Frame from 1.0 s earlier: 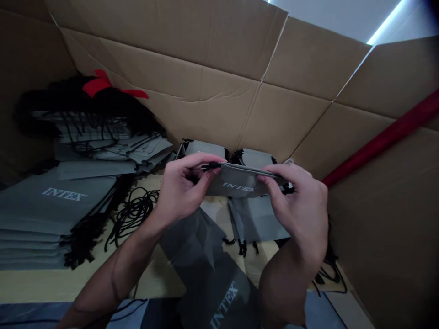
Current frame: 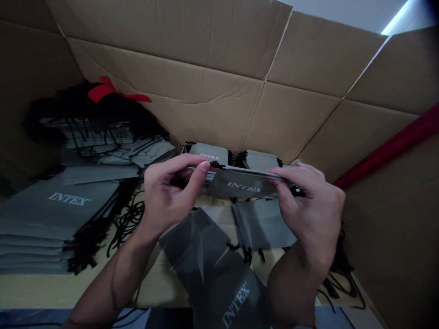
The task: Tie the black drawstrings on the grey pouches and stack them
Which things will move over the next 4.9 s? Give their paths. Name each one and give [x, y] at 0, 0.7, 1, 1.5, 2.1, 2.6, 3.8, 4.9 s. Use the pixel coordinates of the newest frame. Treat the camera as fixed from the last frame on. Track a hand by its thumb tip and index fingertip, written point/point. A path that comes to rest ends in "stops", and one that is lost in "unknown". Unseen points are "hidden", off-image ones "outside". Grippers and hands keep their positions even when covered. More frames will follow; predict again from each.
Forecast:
grey INTEX drawstring pouch: [244, 184] [236, 201] [236, 200] [237, 201] [241, 200] [238, 207] [222, 221] [250, 214]
grey INTEX drawstring pouch: [192, 236] [202, 245] [201, 247] [198, 244] [190, 249] [191, 252] [185, 253] [211, 226]
left hand: [210, 163]/[212, 164] [232, 182]/[229, 187] [230, 178]/[228, 187] [228, 178]/[223, 192] [221, 172]/[225, 186] [198, 152]/[218, 180] [213, 158]/[211, 184] [227, 173]/[223, 165]
right hand: [276, 175]/[267, 176] [236, 181]/[228, 181] [235, 182]/[228, 181] [237, 182]/[233, 186] [244, 181]/[241, 185] [239, 186]/[236, 190] [221, 193]/[220, 199] [243, 178]/[241, 181]

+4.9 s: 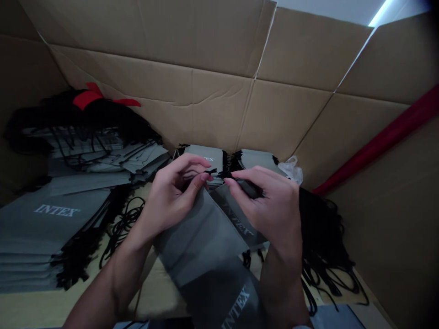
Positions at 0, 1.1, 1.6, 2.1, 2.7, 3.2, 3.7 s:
grey INTEX drawstring pouch: [240, 218] [241, 221] [227, 221] [226, 219] [211, 196] stops
grey INTEX drawstring pouch: [199, 233] [206, 244] [190, 256] [193, 249] [184, 242] [190, 245] [191, 244]
small bunch of grey drawstring pouches: [244, 236] [244, 236] [244, 236] [244, 236] [244, 236] [268, 236] [264, 234]
left hand: [214, 175]/[210, 167] [215, 174]/[209, 170] [219, 189]/[225, 180] [216, 175]/[213, 175] [187, 158]/[181, 155] [190, 165]/[191, 160] [191, 166]/[192, 160]
right hand: [231, 180]/[230, 183] [226, 183]/[226, 188] [218, 184]/[220, 194] [243, 158]/[240, 156] [263, 282]/[271, 285] [266, 254]/[253, 229] [268, 227]/[262, 227]

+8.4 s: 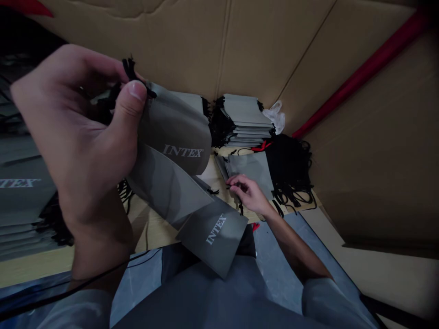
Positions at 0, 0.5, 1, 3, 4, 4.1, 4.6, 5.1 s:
grey INTEX drawstring pouch: hidden [220, 165] [217, 176] [174, 189] [189, 191] [192, 189] [203, 173] [204, 138]
grey INTEX drawstring pouch: hidden [159, 206] [168, 217] [126, 231] [151, 223] [150, 223] [156, 192] [116, 200]
small bunch of grey drawstring pouches: [248, 174] hidden hidden [269, 158] stops
grey INTEX drawstring pouch: [214, 234] [214, 234] [214, 234] [230, 217] [241, 210] [227, 208] stops
right hand: [229, 185]/[230, 187] [241, 146]/[240, 141] [241, 146]/[241, 143] [207, 191]/[206, 184] [221, 164]/[218, 161] [218, 155]/[217, 152] [157, 117]/[159, 116] [182, 93]/[173, 102]

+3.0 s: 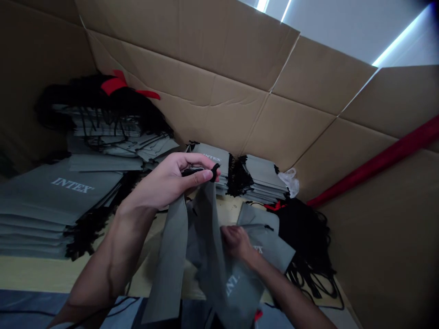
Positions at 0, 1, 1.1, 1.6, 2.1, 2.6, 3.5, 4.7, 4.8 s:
grey INTEX drawstring pouch: [211, 233] [221, 238] [224, 238] [237, 227] [240, 197] [246, 204] [242, 202] [228, 218] [231, 218]
grey INTEX drawstring pouch: [170, 260] [186, 259] [185, 259] [198, 231] [175, 230] [197, 222] [185, 251] [180, 238] [183, 238]
grey INTEX drawstring pouch: [235, 283] [252, 276] [241, 268] stops
left hand: [222, 175]/[218, 178] [225, 186]/[220, 182] [226, 185]/[221, 183] [229, 177]/[229, 173] [204, 165]/[204, 160] [218, 170]/[210, 168] [244, 204]/[238, 181] [214, 156]/[220, 166] [231, 173]/[228, 172]
right hand: [214, 239]/[216, 231] [236, 214]/[233, 210] [237, 206]/[236, 203] [219, 181]/[214, 175] [234, 167]/[223, 167] [256, 162]/[252, 166] [246, 167]/[253, 173] [217, 181]/[222, 182] [225, 177]/[230, 180]

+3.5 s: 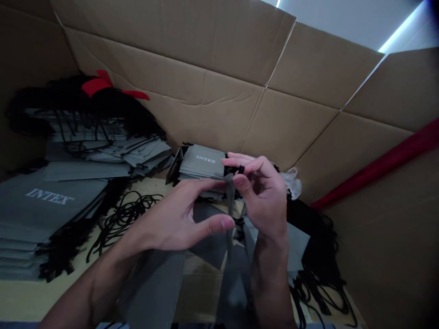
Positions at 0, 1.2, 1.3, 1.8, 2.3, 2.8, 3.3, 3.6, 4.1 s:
grey INTEX drawstring pouch: [230, 215] [211, 238] [214, 238] [224, 241] [226, 236] [223, 232] [222, 232] [225, 236] [223, 258]
grey INTEX drawstring pouch: [156, 283] [145, 272] [149, 270] [160, 265] [172, 249] [183, 240] [182, 242] [181, 249] [173, 249]
left hand: [234, 218]/[229, 187] [193, 162]/[204, 172] [215, 182]/[213, 179] [221, 185]/[213, 178] [225, 191]/[223, 188] [215, 190]/[220, 192] [215, 196]/[219, 192] [210, 199]/[214, 199] [212, 199]/[212, 197]
right hand: [233, 173]/[243, 180] [199, 191]/[206, 192] [209, 186]/[216, 189] [223, 183]/[234, 189] [228, 189]/[224, 192] [227, 192]/[226, 193] [225, 192]/[219, 189] [221, 199]/[218, 195] [217, 195]/[219, 193]

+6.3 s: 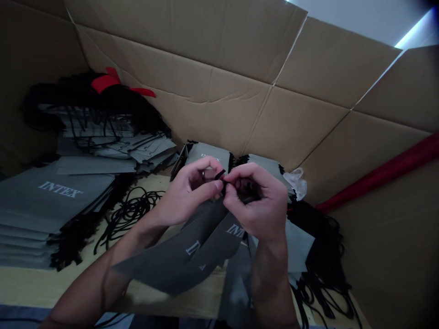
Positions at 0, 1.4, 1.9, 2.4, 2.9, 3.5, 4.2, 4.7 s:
grey INTEX drawstring pouch: [223, 239] [239, 242] [245, 236] [217, 243] [216, 236] [220, 223] [225, 222] [221, 232]
grey INTEX drawstring pouch: [175, 256] [202, 242] [205, 226] [181, 245] [197, 220] [211, 197] [164, 170] [147, 170]
left hand: [226, 186]/[221, 184] [223, 188]/[226, 190] [217, 180]/[217, 182] [215, 176]/[221, 175] [217, 177]/[223, 176] [222, 180]/[227, 179] [221, 180]/[226, 179] [217, 176]/[220, 177]
right hand: [227, 190]/[225, 184] [222, 188]/[223, 184] [251, 167]/[258, 167] [222, 178]/[216, 181] [234, 168]/[232, 167] [248, 161]/[245, 168] [254, 161]/[252, 169] [229, 170]/[230, 184]

